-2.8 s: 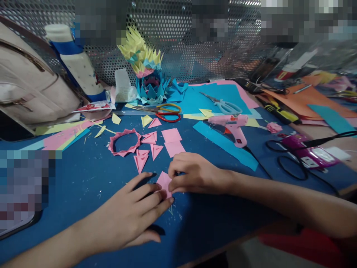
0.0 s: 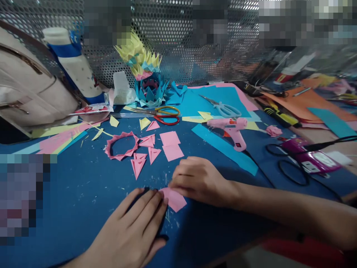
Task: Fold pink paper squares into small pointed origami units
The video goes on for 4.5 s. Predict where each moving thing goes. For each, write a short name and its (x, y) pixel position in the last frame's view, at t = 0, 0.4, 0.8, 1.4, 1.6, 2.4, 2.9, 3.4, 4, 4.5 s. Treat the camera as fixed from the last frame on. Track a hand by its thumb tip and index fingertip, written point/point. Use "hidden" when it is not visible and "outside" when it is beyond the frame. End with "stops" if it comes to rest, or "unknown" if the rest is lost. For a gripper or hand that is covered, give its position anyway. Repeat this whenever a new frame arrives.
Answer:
left hand: (170, 235)/(170, 203) (173, 237)/(169, 203) (172, 237)/(170, 204) (173, 240)/(170, 204) (168, 233)/(170, 204) (168, 233)/(168, 203) (168, 235)/(168, 203) (168, 237)/(167, 202) (159, 229)/(168, 204) (164, 233)/(170, 203)
right hand: (173, 188)/(171, 187) (176, 188)/(173, 188) (177, 190)/(173, 190) (184, 191)/(187, 190) (175, 187)/(179, 186) (171, 188)/(174, 189) (171, 191)/(169, 189) (173, 190)/(170, 190) (170, 188)/(171, 189) (177, 198)/(176, 195)

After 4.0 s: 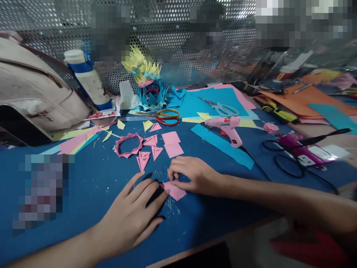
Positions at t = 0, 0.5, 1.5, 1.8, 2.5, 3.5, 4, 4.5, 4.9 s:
left hand: (162, 213)/(170, 194) (166, 218)/(172, 192) (171, 189)/(168, 192) (170, 187)/(166, 186) (168, 186)/(168, 189) (174, 221)/(182, 210) (175, 217)/(181, 207) (170, 206)/(172, 197) (173, 212)/(173, 199)
right hand: (172, 181)/(173, 181) (177, 188)/(177, 186) (180, 186)/(180, 184) (175, 188)/(177, 183) (174, 187)/(177, 185) (170, 190)/(165, 188) (178, 186)/(169, 180) (177, 187)/(178, 188) (180, 186)/(179, 189)

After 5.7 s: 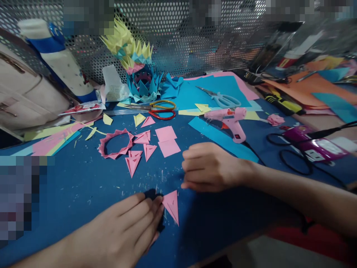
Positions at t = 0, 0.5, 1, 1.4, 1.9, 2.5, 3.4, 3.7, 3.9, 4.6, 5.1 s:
pink folded paper unit: (171, 205) (172, 206) (171, 206) (172, 208) (173, 209) (172, 207) (166, 184) (168, 188) (170, 185) (173, 190) (176, 196)
left hand: (158, 232)/(164, 214) (162, 237)/(166, 222) (156, 233)/(169, 216) (162, 227)/(166, 212) (158, 222)/(169, 211) (170, 202)/(165, 197) (176, 194)/(174, 204) (177, 196)/(176, 207) (175, 194)/(176, 207) (180, 200)/(183, 221) (179, 206)/(182, 229)
right hand: (182, 188)/(194, 183) (169, 195)/(174, 191) (177, 202)/(177, 196) (183, 203)/(177, 201) (183, 201)/(177, 204) (173, 199)/(171, 191) (170, 188)/(177, 189) (169, 193)/(176, 201) (170, 193)/(175, 201) (171, 186)/(170, 198) (176, 192)/(193, 202)

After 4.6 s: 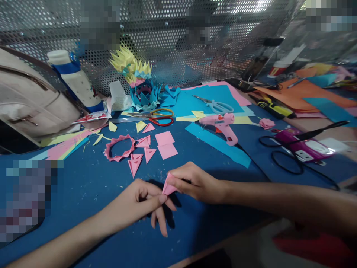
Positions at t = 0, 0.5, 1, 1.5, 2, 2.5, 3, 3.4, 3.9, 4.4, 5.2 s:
pink folded paper unit: (169, 186) (171, 191) (172, 170) (162, 136) stops
pink folded paper unit: (149, 128) (149, 128) (149, 128) (149, 128) (146, 126) (149, 179) (151, 179) (148, 178) (148, 181) (150, 183) (150, 183)
left hand: (174, 192)/(178, 214) (173, 197)/(177, 221) (172, 201)/(178, 212) (167, 206)/(176, 216) (151, 177)/(162, 186) (152, 172)/(157, 161) (152, 169)/(157, 161) (150, 169)/(156, 160) (147, 169)/(153, 160) (149, 173)/(153, 169) (152, 180)/(144, 147)
right hand: (166, 181)/(167, 194) (171, 185)/(187, 196) (169, 161)/(187, 170) (154, 124)/(161, 125) (147, 123)/(149, 125) (147, 173)/(148, 166) (153, 175)/(152, 169) (146, 178)/(155, 172) (153, 173)/(154, 173) (154, 176)/(153, 172) (151, 177)/(154, 172)

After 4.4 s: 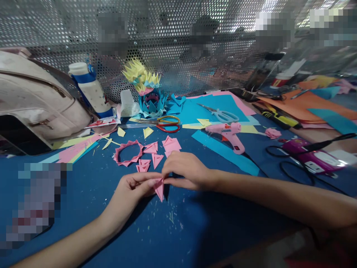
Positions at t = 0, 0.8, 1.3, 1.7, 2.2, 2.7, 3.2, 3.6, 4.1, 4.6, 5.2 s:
pink folded paper unit: (170, 143) (170, 143) (170, 143) (170, 143) (170, 143) (170, 143) (170, 143) (170, 143) (168, 141) (156, 132) (155, 134)
pink folded paper unit: (160, 189) (159, 189) (157, 182) (159, 182) (159, 182) (161, 184) (159, 184) (157, 135) (154, 132) stops
left hand: (160, 180)/(162, 176) (162, 187)/(152, 154) (153, 183)/(156, 161) (154, 183)/(159, 172) (156, 182)/(162, 180) (159, 177)/(156, 188) (156, 179)/(155, 181) (162, 231)/(178, 221) (163, 243)/(181, 230) (164, 242)/(181, 231) (168, 241)/(180, 230)
right hand: (164, 183)/(163, 179) (160, 184)/(163, 179) (162, 185)/(166, 186) (161, 186)/(166, 186) (163, 185)/(168, 187) (164, 183)/(169, 187) (163, 182)/(171, 185) (162, 133)/(167, 137) (173, 137)/(173, 138) (158, 127)/(159, 128) (171, 147)/(170, 141)

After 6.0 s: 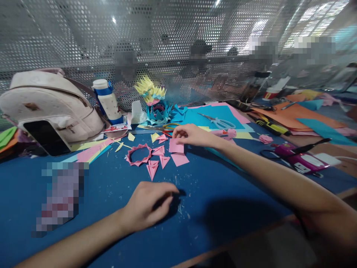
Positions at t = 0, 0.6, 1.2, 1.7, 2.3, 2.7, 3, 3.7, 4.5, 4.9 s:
pink paper square: (176, 145) (171, 186) (171, 185) (172, 185) (172, 187) (170, 188) stops
left hand: (172, 196)/(178, 192) (164, 178)/(162, 186) (163, 178)/(162, 187) (165, 182)/(161, 191) (164, 183)/(164, 187) (162, 180)/(164, 184) (162, 181)/(167, 184) (160, 183)/(167, 185) (159, 192)/(169, 191) (159, 191)/(168, 191)
right hand: (176, 143)/(175, 141) (175, 180)/(172, 176) (178, 180)/(173, 178) (175, 177)/(173, 176) (175, 180)/(173, 180) (175, 181)/(173, 181) (175, 179)/(173, 181) (179, 179)/(175, 182) (179, 183)/(171, 185) (179, 185)/(172, 185)

